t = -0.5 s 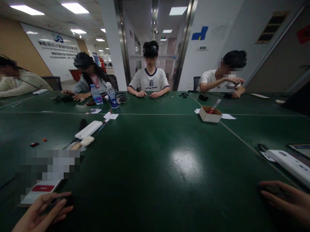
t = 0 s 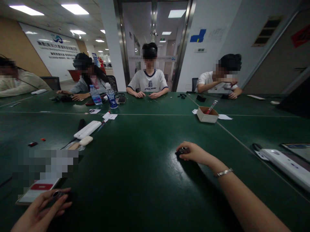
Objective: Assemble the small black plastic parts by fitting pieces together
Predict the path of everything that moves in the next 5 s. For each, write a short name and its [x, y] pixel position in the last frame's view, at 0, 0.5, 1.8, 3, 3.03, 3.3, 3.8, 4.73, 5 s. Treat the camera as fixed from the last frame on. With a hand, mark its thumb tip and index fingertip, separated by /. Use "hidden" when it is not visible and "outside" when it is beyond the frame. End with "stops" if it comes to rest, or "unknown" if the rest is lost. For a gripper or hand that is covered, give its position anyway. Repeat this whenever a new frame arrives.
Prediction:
small black plastic clamp with metal screw: [183, 152] [157, 134] [154, 131] stops
right hand: [180, 156]/[176, 152] [155, 139]/[155, 135] [154, 134]/[154, 130] [158, 126]/[158, 127] [158, 126]/[159, 127] [158, 128]/[158, 128] stops

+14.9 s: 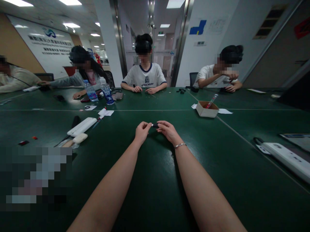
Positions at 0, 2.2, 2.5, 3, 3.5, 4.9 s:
small black plastic clamp with metal screw: [155, 125] [145, 124] [147, 125] [149, 125] [149, 125] [151, 127]
left hand: [152, 123]/[150, 127] [140, 119]/[140, 122] [143, 121]/[143, 123] [146, 122]/[146, 122] [146, 122]/[146, 125] [147, 121]/[147, 131]
right hand: [157, 125]/[158, 122] [147, 124]/[145, 121] [148, 126]/[148, 123] [150, 124]/[151, 122] [151, 125]/[152, 123] [152, 126]/[151, 123]

